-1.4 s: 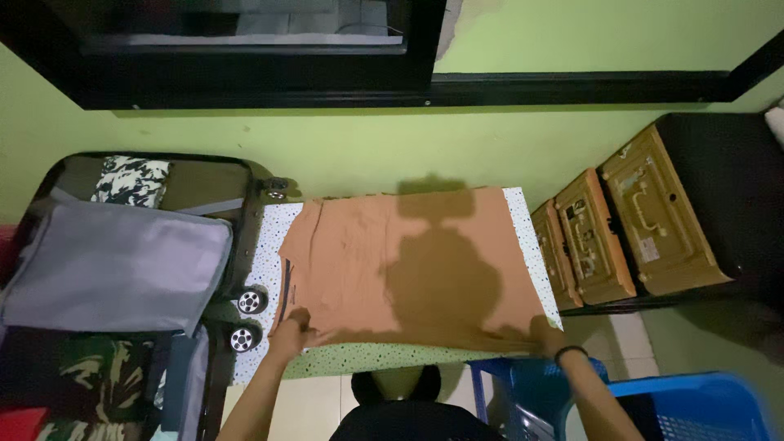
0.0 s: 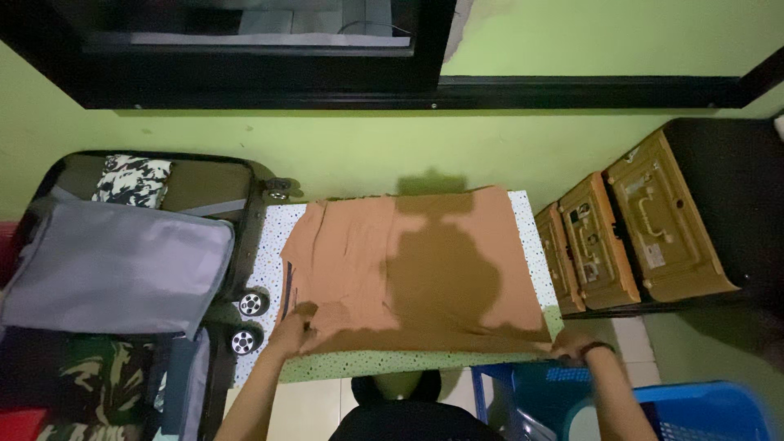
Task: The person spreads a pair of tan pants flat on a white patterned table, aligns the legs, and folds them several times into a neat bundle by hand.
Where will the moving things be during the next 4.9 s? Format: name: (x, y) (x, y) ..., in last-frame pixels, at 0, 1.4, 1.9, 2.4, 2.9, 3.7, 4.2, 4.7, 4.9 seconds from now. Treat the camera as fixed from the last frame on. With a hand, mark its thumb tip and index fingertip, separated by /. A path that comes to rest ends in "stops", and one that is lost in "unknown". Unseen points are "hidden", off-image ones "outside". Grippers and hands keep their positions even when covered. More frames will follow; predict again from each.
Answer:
tan garment: (413, 272) (406, 244) (405, 247) (406, 257) (410, 273) (412, 283) stops
left hand: (316, 331)/(313, 322) (309, 289)/(309, 277) (309, 295)/(308, 295) (309, 312)/(307, 310) (308, 333)/(308, 328) (315, 352)/(309, 341) (369, 339)/(363, 312) (368, 329)/(358, 296) (350, 330)/(335, 299)
right hand: (557, 355)/(565, 352) (506, 287)/(499, 270) (502, 295)/(506, 290) (500, 308)/(510, 302) (506, 327)/(516, 324) (506, 327)/(515, 328) (414, 329)/(412, 304) (416, 331)/(417, 298) (443, 323)/(446, 291)

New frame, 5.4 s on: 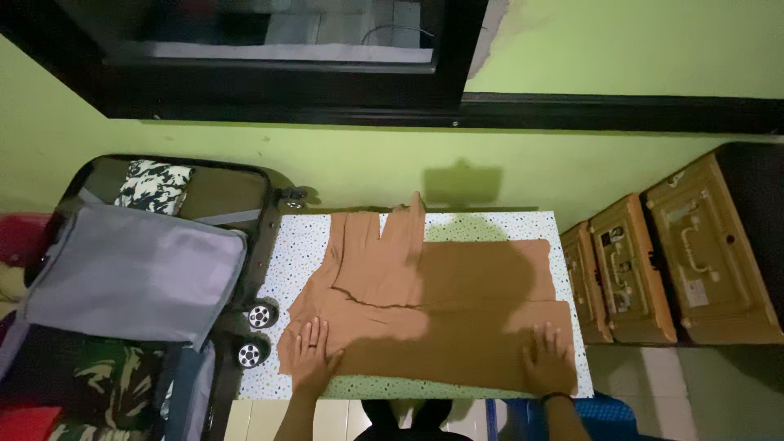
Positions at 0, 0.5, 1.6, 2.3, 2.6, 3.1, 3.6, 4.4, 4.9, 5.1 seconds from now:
left hand: (343, 349)/(324, 320) (337, 353)/(319, 325) (328, 342)/(318, 313) (327, 342)/(320, 314) (327, 342)/(319, 314) (327, 341)/(319, 312) (328, 340)/(319, 312) (329, 341)/(318, 313) (338, 305)/(328, 288) (335, 294)/(330, 281)
right hand: (520, 345)/(535, 317) (543, 324)/(567, 305) (382, 296)/(372, 287) (403, 257)/(401, 248) (421, 228)/(425, 219) (452, 215)/(455, 215) (476, 202)/(482, 199) (513, 229)/(519, 225) (497, 227)/(507, 222) (506, 232)/(511, 221)

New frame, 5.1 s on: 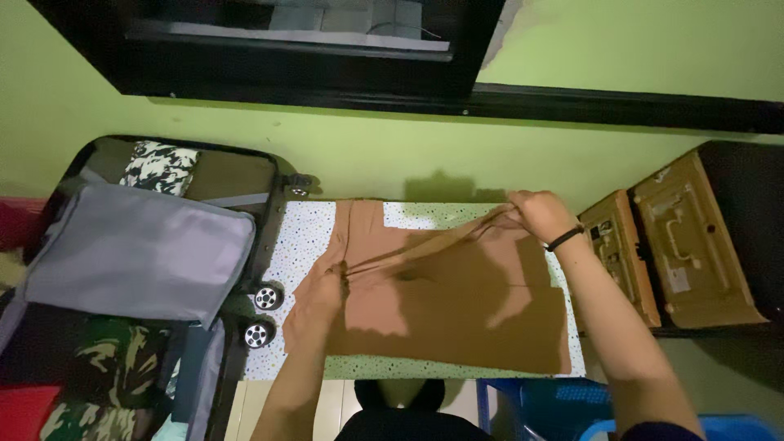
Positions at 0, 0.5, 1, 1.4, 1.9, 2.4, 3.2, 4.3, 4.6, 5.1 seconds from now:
left hand: (340, 273)/(335, 261) (324, 267)/(330, 260) (328, 305)/(329, 294) (329, 304)/(328, 291) (330, 301)/(327, 292) (331, 300)/(329, 290) (329, 323)/(327, 310) (324, 318)/(322, 296) (323, 322)/(326, 302) (334, 327)/(331, 307)
right hand: (511, 213)/(515, 202) (567, 226)/(567, 219) (522, 312)/(536, 301) (536, 300)/(542, 297) (532, 301)/(540, 306) (543, 295)/(553, 300) (564, 309)/(568, 312) (493, 311)/(506, 305) (460, 285)/(471, 282) (386, 321)/(384, 293)

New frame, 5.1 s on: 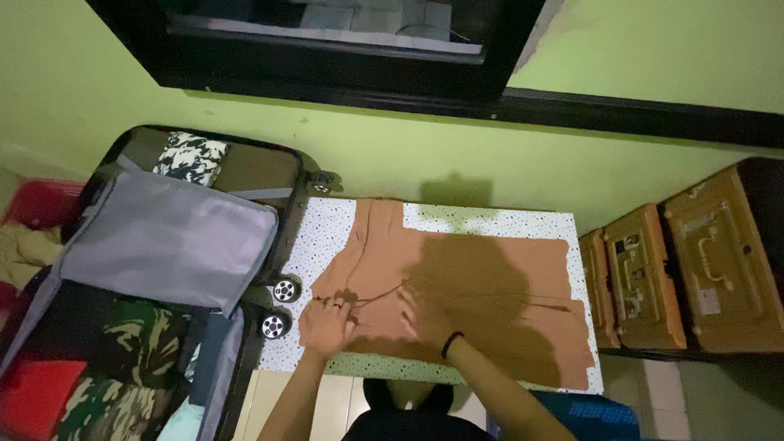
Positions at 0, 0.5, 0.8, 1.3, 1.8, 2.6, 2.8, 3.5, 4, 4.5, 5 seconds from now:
left hand: (351, 323)/(350, 303) (382, 327)/(384, 298) (381, 326)/(383, 298) (380, 322)/(380, 294) (360, 300)/(350, 276) (357, 260)/(350, 248) (370, 260)/(367, 246) (364, 232)/(348, 226) (360, 229)/(350, 233) (351, 230)/(349, 230) (349, 233)/(344, 236)
right hand: (402, 320)/(402, 292) (426, 338)/(424, 307) (473, 340)/(475, 310) (544, 334)/(565, 310) (545, 327)/(563, 310) (503, 292)/(507, 283) (496, 283)/(500, 270) (510, 245)/(512, 231) (526, 244)/(527, 246) (546, 252)/(552, 250) (563, 265)/(569, 263)

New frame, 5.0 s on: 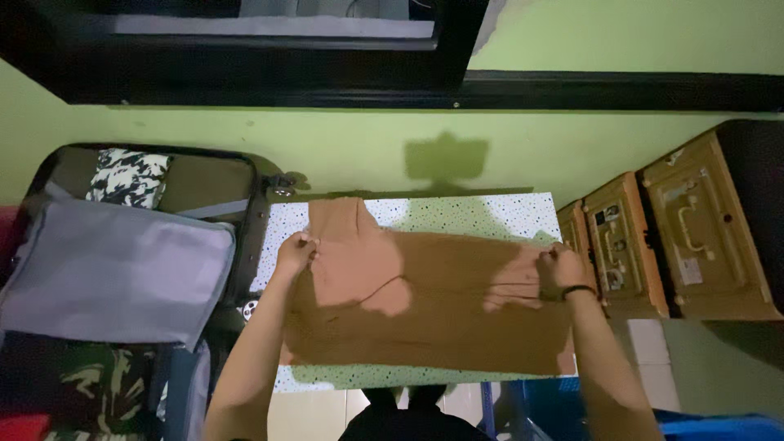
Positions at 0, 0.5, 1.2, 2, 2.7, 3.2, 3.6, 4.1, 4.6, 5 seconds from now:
tan garment: (420, 298) (418, 313) (410, 327) stops
left hand: (317, 242)/(313, 245) (307, 266)/(304, 272) (316, 323)/(306, 326) (306, 329)/(300, 321) (318, 327)/(305, 310) (394, 327)/(393, 297) (396, 326)/(392, 296) (399, 324)/(390, 298) (398, 324)/(391, 293) (391, 326)/(385, 296)
right hand: (542, 254)/(549, 251) (564, 287)/(565, 279) (539, 343)/(542, 332) (542, 363)/(541, 358) (512, 331)/(522, 316) (414, 333)/(417, 299) (452, 328)/(459, 296) (500, 325)/(516, 297) (519, 317)/(531, 289) (522, 308)/(530, 288)

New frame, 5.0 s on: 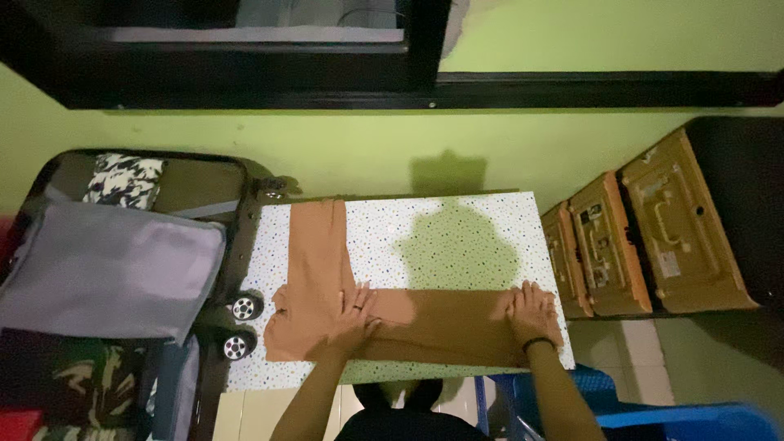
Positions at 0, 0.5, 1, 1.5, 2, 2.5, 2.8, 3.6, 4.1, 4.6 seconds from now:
left hand: (380, 320)/(373, 290) (321, 321)/(296, 300) (322, 325)/(296, 292) (321, 324)/(305, 292) (321, 325)/(304, 298) (319, 322)/(302, 294) (320, 324)/(303, 296) (322, 321)/(309, 294) (314, 299)/(306, 282) (308, 293)/(306, 284)
right hand: (507, 301)/(515, 281) (506, 295)/(517, 281) (434, 276)/(431, 256) (343, 292)/(330, 275) (300, 292)/(292, 289) (290, 286)/(293, 282) (301, 256)/(306, 250) (394, 233)/(397, 216) (453, 249)/(457, 241) (483, 282)/(479, 276)

